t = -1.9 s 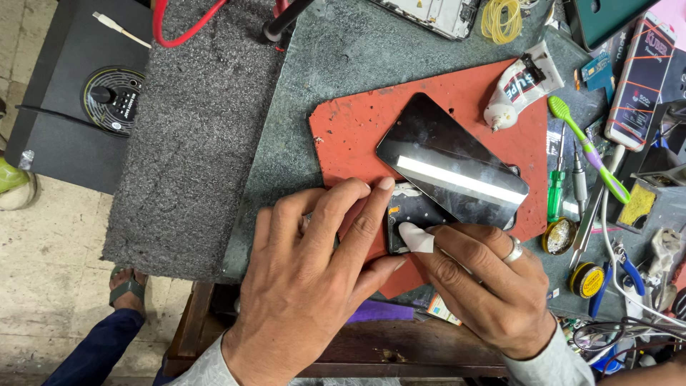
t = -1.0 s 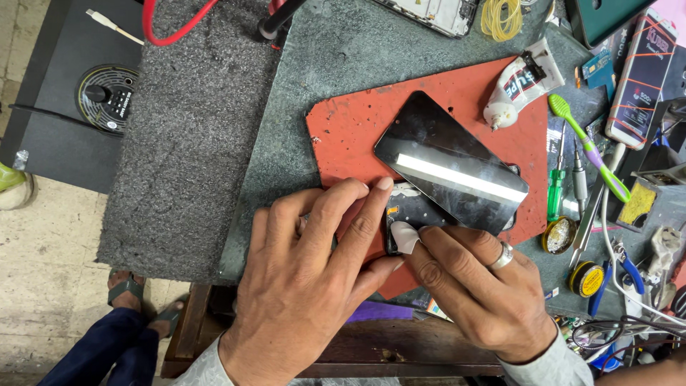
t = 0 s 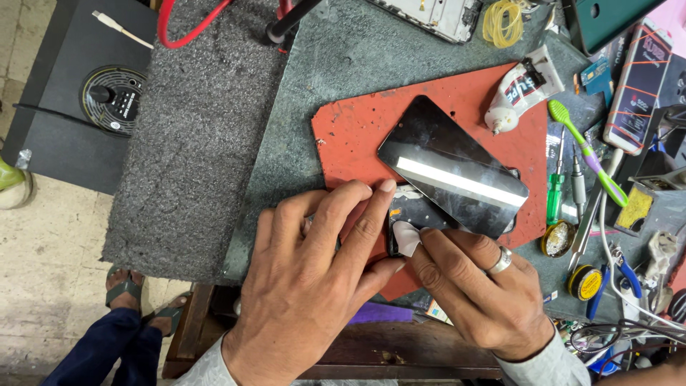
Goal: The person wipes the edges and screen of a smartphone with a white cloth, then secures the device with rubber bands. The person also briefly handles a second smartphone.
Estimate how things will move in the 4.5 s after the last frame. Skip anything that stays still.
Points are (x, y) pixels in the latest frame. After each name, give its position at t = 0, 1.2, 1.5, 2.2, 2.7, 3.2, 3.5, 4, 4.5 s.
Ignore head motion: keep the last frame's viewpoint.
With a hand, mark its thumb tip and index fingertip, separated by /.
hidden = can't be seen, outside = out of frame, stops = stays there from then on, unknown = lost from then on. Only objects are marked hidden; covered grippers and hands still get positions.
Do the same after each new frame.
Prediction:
white cloth: (405, 238) (479, 299) (506, 325) (652, 210) stops
black smartphone screen panel: (452, 167) (452, 167) (452, 167) (452, 167) (452, 167) (469, 199) (453, 199) (440, 223) (434, 214)
smartphone body with exposed metal frame: (439, 213) (436, 231) (436, 231) (436, 231) (436, 231) (436, 231) (436, 231) (464, 244) (528, 232)
left hand: (397, 270)/(384, 187) (401, 272)/(391, 189) (405, 281)/(404, 202) (419, 307)/(429, 247) (425, 307)/(445, 256) (422, 295)/(420, 235) (420, 298)/(431, 214) (445, 292)/(490, 222) (445, 296)/(482, 245)
right hand: (430, 269)/(414, 235) (494, 315)/(489, 301) (518, 333)/(524, 329) (668, 332)/outside (496, 306)/(629, 258) (512, 302)/(657, 227) (514, 310)/(664, 224) (520, 314)/(648, 257) (628, 161)/(677, 142)

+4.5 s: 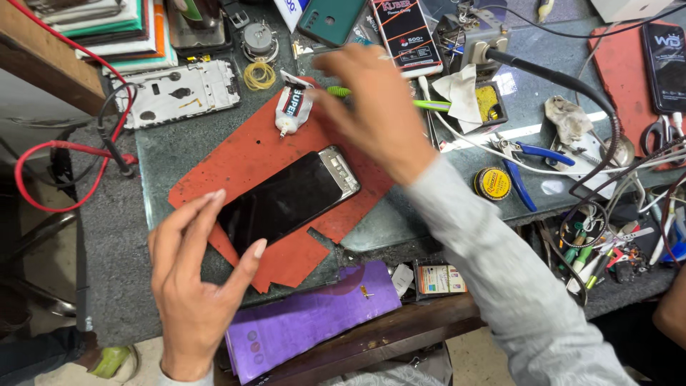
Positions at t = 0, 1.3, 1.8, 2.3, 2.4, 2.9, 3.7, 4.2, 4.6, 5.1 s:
white glue tube: (294, 104) (366, 365) (338, 340) (321, 346) (319, 345) (328, 348) (329, 343) (322, 333) (333, 327) (346, 331)
left hand: (258, 245)/(219, 197) (352, 384)/(354, 361) (334, 356)/(340, 341) (312, 349)/(316, 335) (310, 349)/(314, 331) (313, 351)/(321, 333) (320, 352)/(326, 327) (321, 346)/(321, 325) (323, 345)/(329, 327) (329, 353)/(330, 331)
right hand: (312, 95)/(322, 67) (374, 340)/(375, 329) (354, 367)/(356, 346) (376, 243)/(368, 228) (356, 227)/(349, 215) (337, 213)/(332, 208) (341, 364)/(335, 337) (342, 361)/(343, 339) (345, 344)/(348, 331) (353, 336)/(352, 317)

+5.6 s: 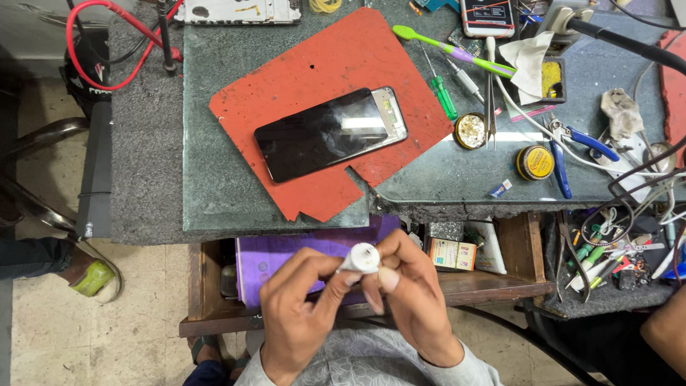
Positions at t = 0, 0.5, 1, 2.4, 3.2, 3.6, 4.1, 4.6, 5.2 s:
white glue tube: (362, 259) (371, 260) (376, 260) (447, 114) (403, 98) (393, 99) (383, 97) (384, 97) (390, 95)
left hand: (355, 271)/(343, 264) (370, 274)/(356, 251) (374, 272)/(368, 269) (317, 171)/(295, 96) (323, 169)/(313, 107) (336, 157)/(333, 111) (339, 159)/(334, 115) stops
right hand: (386, 275)/(379, 266) (381, 254)/(376, 250) (379, 271)/(368, 239) (442, 126)/(445, 102) (398, 110)/(410, 86) (389, 115)/(401, 86) (381, 110)/(390, 79) (382, 109)/(392, 80) (391, 103)/(398, 80)

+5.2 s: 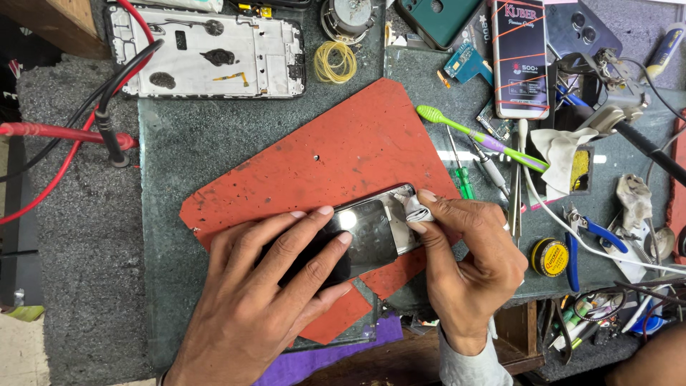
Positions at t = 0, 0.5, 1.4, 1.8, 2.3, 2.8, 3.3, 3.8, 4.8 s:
black smartphone screen panel: (328, 242) (328, 243) (330, 243) (329, 243) (330, 245) (331, 245) (330, 246) (330, 247) (331, 258)
smartphone body with exposed metal frame: (398, 219) (398, 223) (401, 220) (402, 220) (402, 220) (404, 220) (403, 221) (405, 223) (403, 235)
white glue tube: (416, 209) (402, 212) (417, 208) (418, 208) (422, 209) (424, 209) (422, 209) (452, 209) (438, 200)
right hand: (414, 215)/(429, 196) (407, 219)/(416, 197) (414, 216)/(431, 195) (422, 218)/(433, 197) (427, 218)/(437, 199) (427, 216)/(438, 199) (426, 217)/(434, 199) (451, 217)/(464, 201) (453, 210)/(447, 193)

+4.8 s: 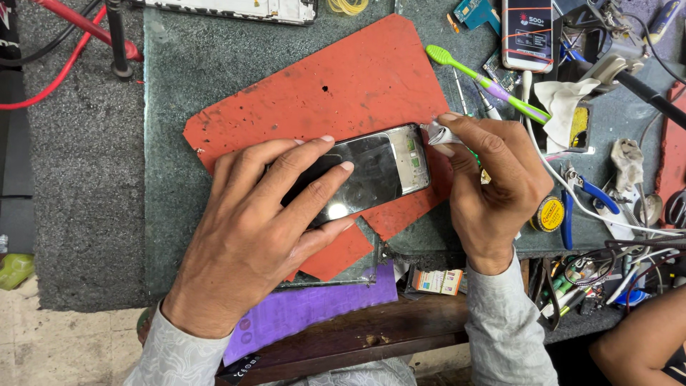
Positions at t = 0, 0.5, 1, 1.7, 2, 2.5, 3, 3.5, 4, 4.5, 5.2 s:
black smartphone screen panel: (334, 182) (333, 178) (333, 180) (333, 180) (332, 181) (333, 184) (347, 223) (347, 222) (345, 218) (346, 223) (351, 222)
smartphone body with exposed metal frame: (407, 159) (406, 156) (406, 158) (404, 157) (403, 158) (412, 159) (388, 150) (381, 148) (379, 143) (382, 143) (386, 143)
white glue tube: (441, 134) (441, 139) (439, 133) (440, 136) (442, 140) (472, 148) (422, 150) (406, 143) (404, 146) (408, 151) (418, 157)
left hand: (349, 232)/(342, 171) (346, 230)/(340, 167) (346, 230)/(340, 171) (347, 231)/(340, 172) (345, 230)/(339, 172) (328, 242)/(310, 155) (362, 255)/(302, 202) stops
right hand: (454, 147)/(451, 122) (453, 147)/(454, 127) (454, 142)/(451, 122) (457, 140)/(451, 124) (455, 145)/(452, 126) (466, 157)/(481, 143) (421, 160)/(436, 141) (409, 156)/(426, 137) (405, 155)/(423, 141) (407, 161)/(426, 140) (417, 165)/(436, 149)

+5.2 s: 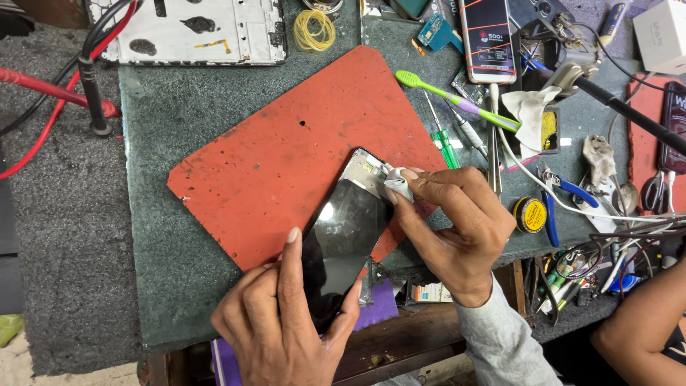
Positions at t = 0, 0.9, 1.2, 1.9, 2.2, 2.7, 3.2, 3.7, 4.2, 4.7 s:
white glue tube: (398, 183) (393, 175) (400, 180) (403, 183) (403, 185) (404, 187) (406, 188) (411, 191) (414, 194) (419, 198)
right hand: (398, 191)/(413, 176) (391, 184)/(408, 166) (398, 188)/(417, 173) (401, 191)/(420, 174) (402, 192)/(419, 175) (403, 192)/(422, 177) (402, 193)/(421, 181) (408, 196)/(428, 182) (409, 199)/(430, 189) (414, 202)/(436, 193)

